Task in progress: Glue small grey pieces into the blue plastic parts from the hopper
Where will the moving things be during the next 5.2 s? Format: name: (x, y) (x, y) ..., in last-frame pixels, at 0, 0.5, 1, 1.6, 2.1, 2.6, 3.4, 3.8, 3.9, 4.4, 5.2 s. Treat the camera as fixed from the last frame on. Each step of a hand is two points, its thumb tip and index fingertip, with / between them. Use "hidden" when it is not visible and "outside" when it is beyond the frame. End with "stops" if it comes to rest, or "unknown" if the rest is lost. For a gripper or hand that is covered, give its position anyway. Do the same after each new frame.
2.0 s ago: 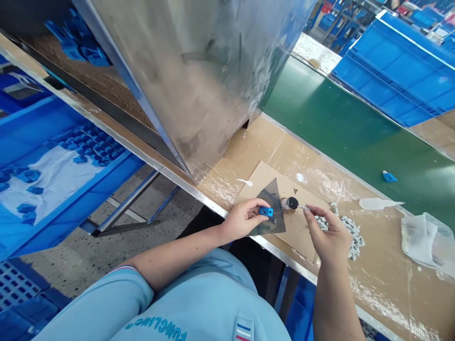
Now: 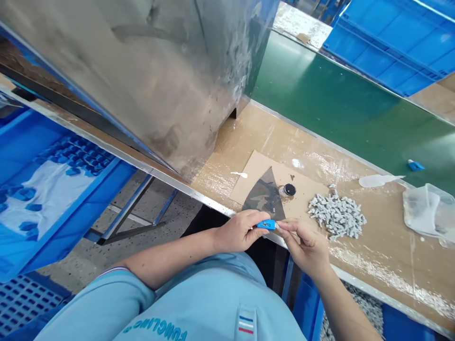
blue plastic part: (267, 225) (267, 227) (264, 233) (266, 233) (266, 229) (264, 227) (269, 225) (303, 218) (349, 203) outside (396, 160)
small grey piece: (277, 225) (278, 229) hidden hidden hidden hidden (276, 231) (308, 221) (337, 202) (366, 134) hidden
left hand: (269, 230)/(272, 226) (270, 234)/(269, 230) (270, 232)/(264, 239) (269, 237)/(264, 236) (271, 233)/(265, 231) (268, 227)/(264, 231) (271, 231)/(276, 221) (270, 224)/(276, 206) (265, 211)/(270, 199) (258, 193)/(262, 191) (210, 203)/(213, 198)
right hand: (281, 227)/(276, 227) (279, 230)/(277, 232) (274, 237)/(272, 247) (276, 236)/(274, 246) (277, 230)/(274, 242) (272, 224)/(275, 239) (275, 232)/(274, 223) (302, 220)/(306, 216) (326, 200)/(330, 198) (357, 126)/(351, 138) unknown

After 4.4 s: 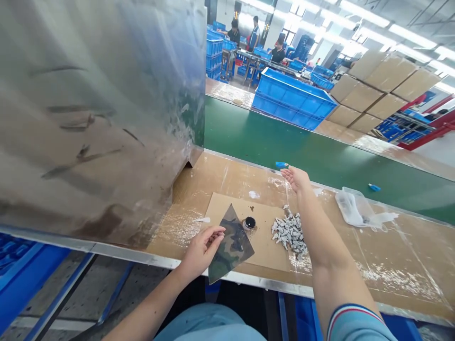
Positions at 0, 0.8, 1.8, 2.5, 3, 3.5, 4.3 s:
blue plastic part: (281, 166) (268, 206) stops
blue plastic part: hidden hidden hidden (113, 298) (213, 259) (222, 258) (213, 248)
small grey piece: hidden hidden hidden (253, 229) (239, 261) (255, 248) (257, 244)
left hand: (221, 236)/(225, 233) (161, 272)/(168, 261) (100, 171)/(116, 165) (106, 319)/(129, 274) (219, 271)/(216, 253) (233, 270)/(223, 253) (218, 240)/(217, 237)

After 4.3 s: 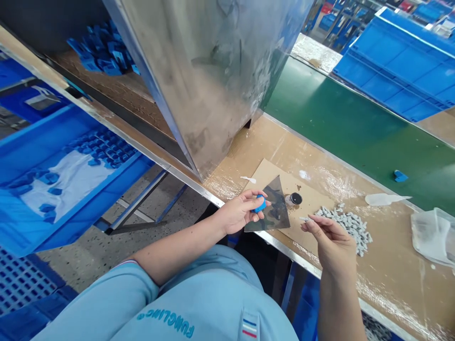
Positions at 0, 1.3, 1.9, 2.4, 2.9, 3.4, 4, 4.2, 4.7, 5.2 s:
blue plastic part: (259, 204) (259, 206) (260, 210) (264, 212) (268, 215) (270, 220) (269, 228) (273, 236) (281, 244) (287, 241)
small grey piece: (304, 219) (303, 202) (303, 202) (301, 212) (277, 219) (280, 222) (278, 235) (276, 245) (275, 252) hidden
left hand: (267, 199)/(265, 197) (265, 215)/(267, 208) (264, 218)/(273, 210) (269, 220)/(273, 212) (270, 221)/(276, 215) (270, 224)/(279, 219) (271, 237)/(267, 234) (269, 250)/(267, 244) (271, 257)/(267, 252) (271, 250)/(267, 249)
right hand: (307, 220)/(309, 218) (309, 203)/(305, 203) (308, 201)/(306, 202) (303, 213)/(303, 211) (283, 220)/(279, 219) (283, 226)/(279, 226) (279, 237)/(276, 241) (278, 249)/(280, 263) (276, 255)/(278, 269) (277, 249)/(278, 263)

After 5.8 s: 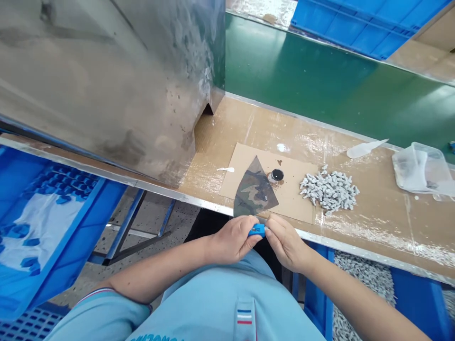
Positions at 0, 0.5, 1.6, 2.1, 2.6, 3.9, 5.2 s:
blue plastic part: (257, 230) (292, 169) hidden (320, 110) stops
blue plastic part: hidden hidden hidden hidden (60, 167) (244, 199) (253, 203)
small grey piece: hidden hidden hidden hidden (305, 169) (283, 175) (259, 202)
left hand: (261, 236)/(260, 233) (264, 201)/(262, 182) (91, 164)/(118, 176) (118, 105)/(114, 88) (64, 169)/(53, 160) (255, 207)/(250, 195) (262, 207)/(262, 199)
right hand: (268, 230)/(271, 243) (294, 169)/(289, 170) unknown

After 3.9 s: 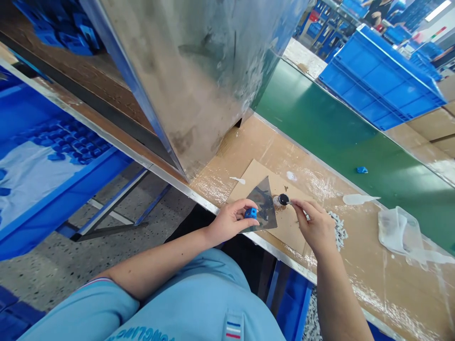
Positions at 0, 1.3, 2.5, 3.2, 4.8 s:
blue plastic part: (251, 213) (258, 221) (277, 246) (284, 244) (356, 156)
small grey piece: (291, 202) (267, 221) (267, 244) (266, 242) hidden
left hand: (260, 224)/(257, 212) (265, 226)/(267, 219) (259, 251)/(261, 242) (260, 244)/(259, 242) (246, 190)/(248, 186)
right hand: (294, 203)/(289, 202) (274, 223)/(266, 221) (269, 247)/(264, 248) (269, 246)/(262, 248) (344, 149)/(338, 150)

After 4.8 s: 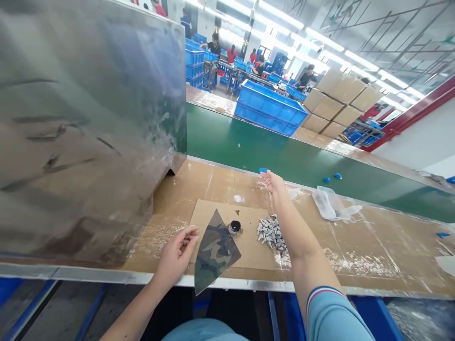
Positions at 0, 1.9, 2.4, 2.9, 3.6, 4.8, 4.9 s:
blue plastic part: (263, 171) hidden hidden (256, 209) stops
blue plastic part: hidden hidden (3, 180) (104, 300) (204, 271) (208, 265) (211, 266)
small grey piece: hidden hidden hidden hidden (237, 228) (232, 249) (222, 261)
left hand: (194, 238)/(197, 231) (50, 167)/(58, 154) outside/(2, 172) (104, 306)/(116, 284) (209, 276)/(210, 263) (213, 272)/(214, 259) (214, 272)/(214, 259)

